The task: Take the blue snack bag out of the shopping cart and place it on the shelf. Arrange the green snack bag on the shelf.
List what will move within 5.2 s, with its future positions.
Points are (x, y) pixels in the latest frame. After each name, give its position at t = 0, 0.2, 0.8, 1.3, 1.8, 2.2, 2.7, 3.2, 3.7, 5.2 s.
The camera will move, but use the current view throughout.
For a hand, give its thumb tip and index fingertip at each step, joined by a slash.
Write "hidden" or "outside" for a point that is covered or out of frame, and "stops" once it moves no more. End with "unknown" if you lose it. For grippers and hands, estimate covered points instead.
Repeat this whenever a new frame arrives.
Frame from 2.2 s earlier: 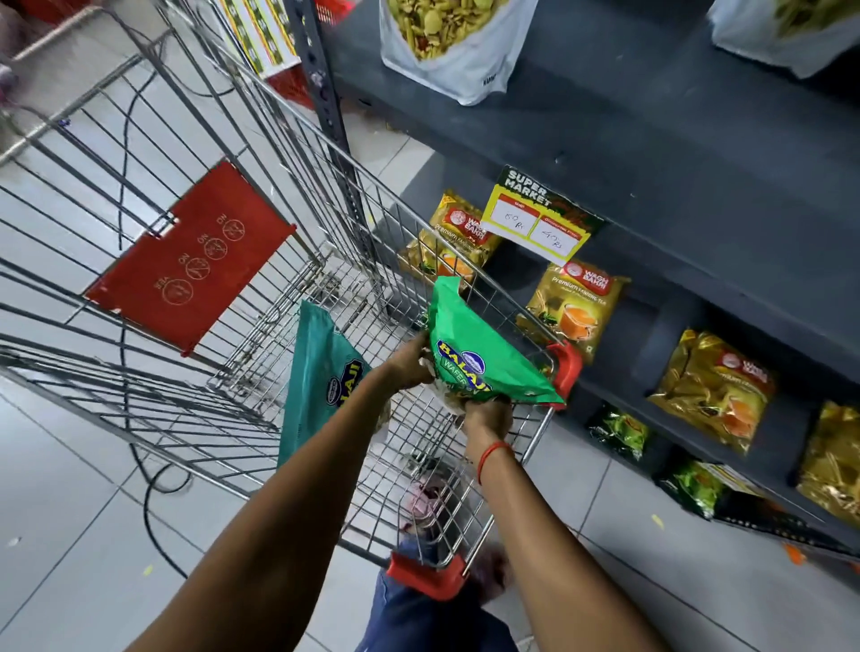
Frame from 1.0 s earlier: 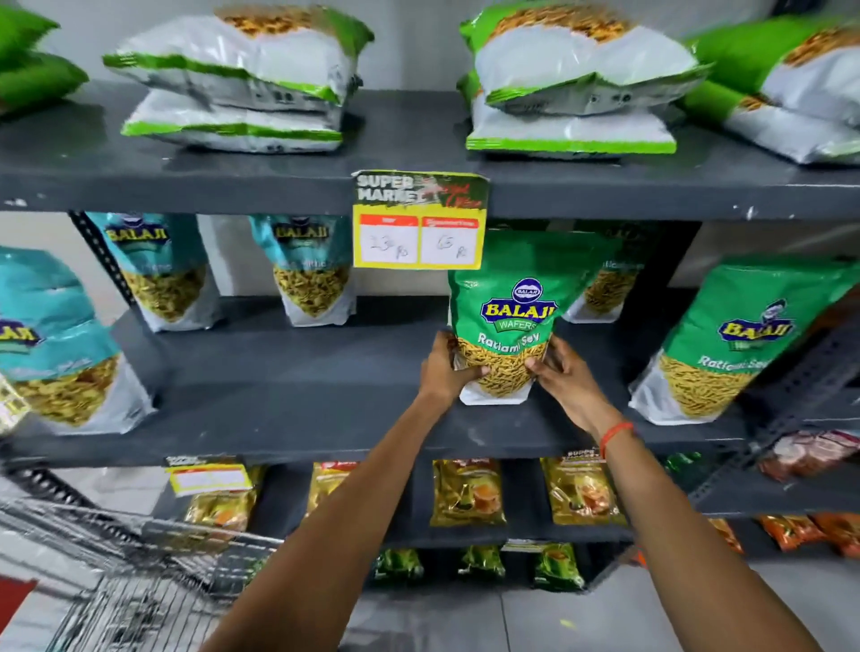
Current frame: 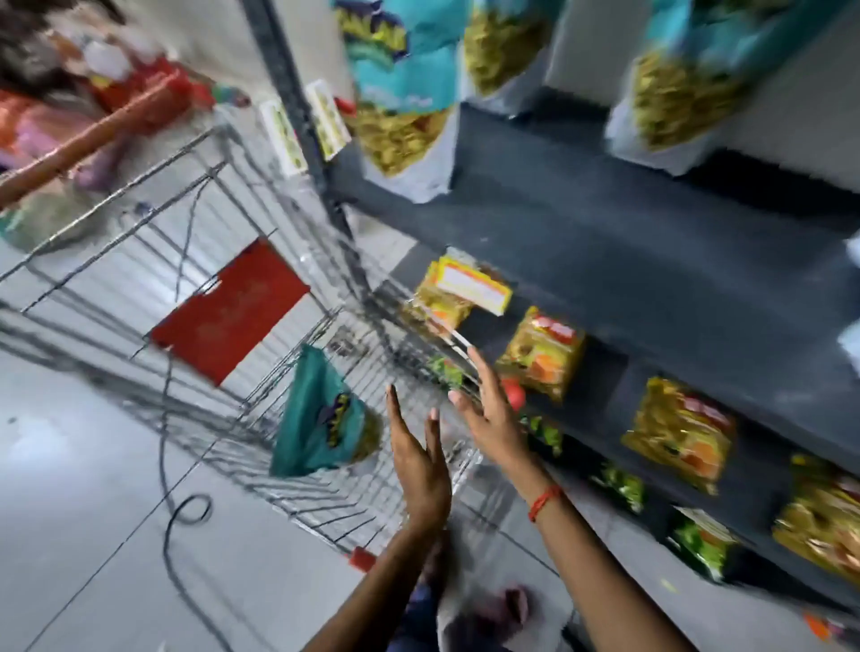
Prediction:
blue Balaji Khatta Mitha bag: (322, 417) (322, 417) (325, 410) (363, 284) (648, 96) (658, 106) (645, 126) (628, 134) (619, 145) (619, 145)
left hand: (432, 411)/(392, 388) (370, 436)/(338, 441) (336, 432)/(333, 434) (362, 357)/(330, 321) (564, 191)/(559, 151) (590, 183)/(581, 149) (562, 244)/(555, 192) (568, 239)/(518, 160) outside outside
right hand: (444, 390)/(463, 352) (377, 427)/(389, 391) (369, 429)/(356, 399) (389, 349)/(408, 298) (621, 194)/(677, 157) (623, 218)/(677, 184) (592, 255)/(650, 204) (595, 252)/(674, 204) outside outside

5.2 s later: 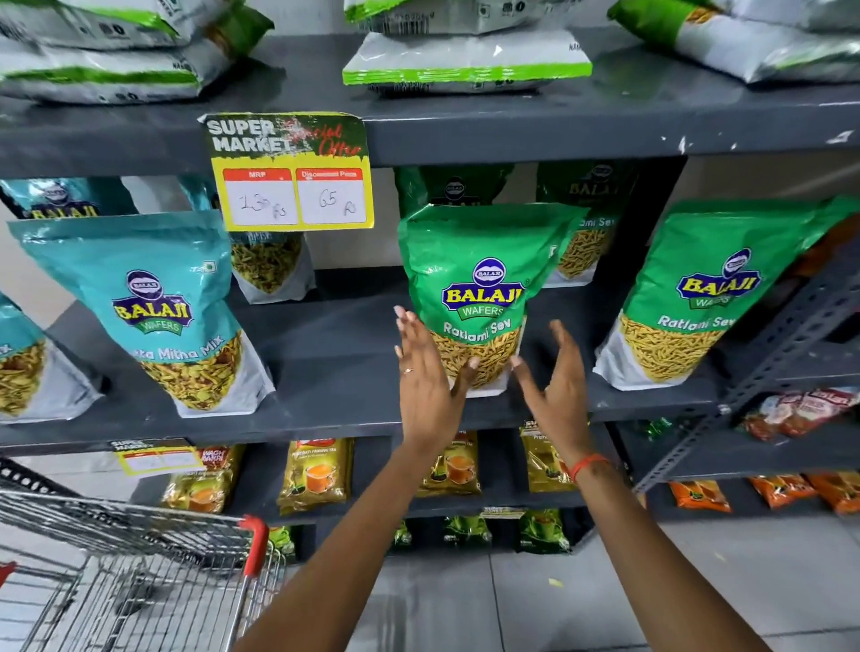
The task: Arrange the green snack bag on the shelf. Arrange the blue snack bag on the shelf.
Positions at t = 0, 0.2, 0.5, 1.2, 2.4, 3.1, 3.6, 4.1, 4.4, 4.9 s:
blue Balaji Khatta Mitha bag: (159, 316) (159, 316) (159, 316) (159, 316) (159, 316) (159, 316) (210, 309) (172, 308) stops
second green Balaji Ratlami Sev bag: (705, 292) (705, 292) (699, 295) (679, 323) (679, 323) (679, 323) (679, 323) hidden hidden hidden
second blue Balaji Khatta Mitha bag: (30, 370) (30, 370) (30, 370) (30, 370) (30, 370) (30, 370) (30, 370) (30, 370) (30, 370) outside
left hand: (477, 358)/(409, 315) (561, 359)/(527, 310) (615, 388)/(588, 330) (613, 359)/(581, 304) (467, 388)/(428, 342) (202, 403)/(120, 367) (208, 411)/(192, 377) (96, 388)/outside (46, 410)/outside (23, 412)/outside
right hand: (514, 359)/(555, 325) (583, 349)/(614, 323) (635, 372)/(705, 356) (630, 365)/(703, 345) (483, 369)/(535, 333) (227, 398)/(273, 349) (216, 403)/(261, 346) (74, 381)/(120, 332) (58, 411)/(107, 356) (45, 419)/(78, 361)

